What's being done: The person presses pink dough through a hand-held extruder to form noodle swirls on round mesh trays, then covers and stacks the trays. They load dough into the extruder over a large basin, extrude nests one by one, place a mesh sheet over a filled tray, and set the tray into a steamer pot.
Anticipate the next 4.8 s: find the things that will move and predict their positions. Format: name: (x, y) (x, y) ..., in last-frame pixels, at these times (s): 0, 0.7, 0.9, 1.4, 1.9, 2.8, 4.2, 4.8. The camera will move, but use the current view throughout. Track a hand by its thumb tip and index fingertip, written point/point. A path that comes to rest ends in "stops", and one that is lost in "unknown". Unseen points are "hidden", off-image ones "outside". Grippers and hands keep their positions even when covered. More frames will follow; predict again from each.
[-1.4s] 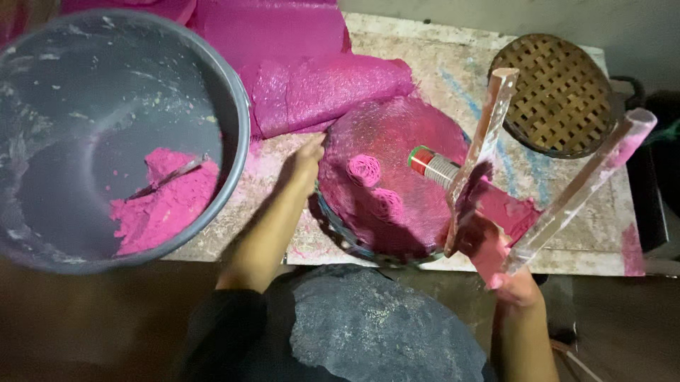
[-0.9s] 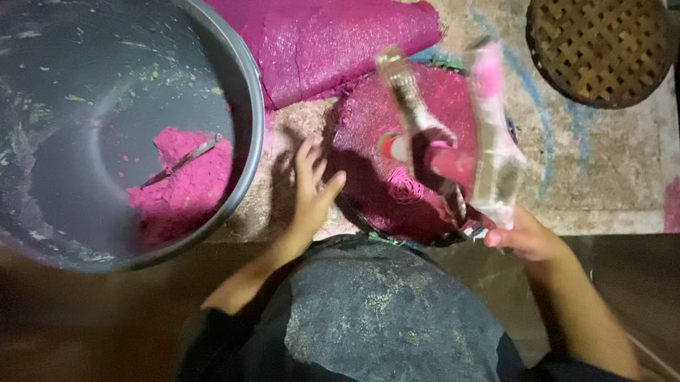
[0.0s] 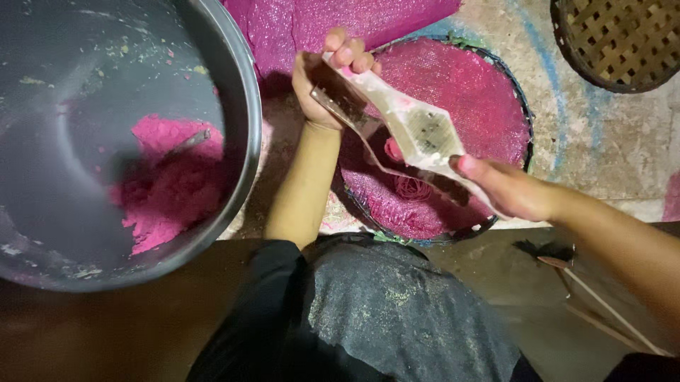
hand-held dough extruder press: (409, 133) (411, 138) (410, 120) (418, 111) (423, 147) (409, 64) (459, 128) (458, 104)
left hand: (297, 55)/(331, 50) (303, 61)/(334, 61) (301, 33)/(336, 34) (340, 114)/(351, 107) (299, 73)/(375, 32) outside (353, 26)/(394, 44) outside/(390, 30)
right hand: (466, 163)/(443, 166) (465, 166)/(455, 181) (464, 152)/(456, 155) (462, 148)/(441, 149) (476, 167)/(438, 190) (457, 98)/(454, 132) (514, 148)/(480, 168) (500, 138)/(492, 152)

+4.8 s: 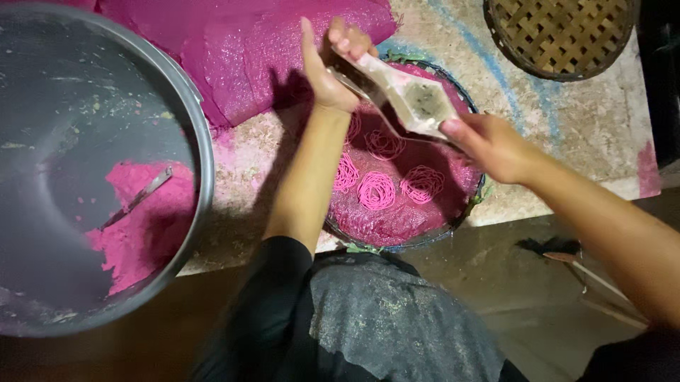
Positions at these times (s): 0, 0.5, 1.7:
hand-held dough extruder press: (406, 101) (410, 94) (465, 127)
left hand: (302, 20)/(332, 45) (311, 20)/(341, 35) (394, 43)/(416, 74)
right hand: (448, 125)/(451, 141) (453, 117)/(451, 121) (505, 152)/(496, 176)

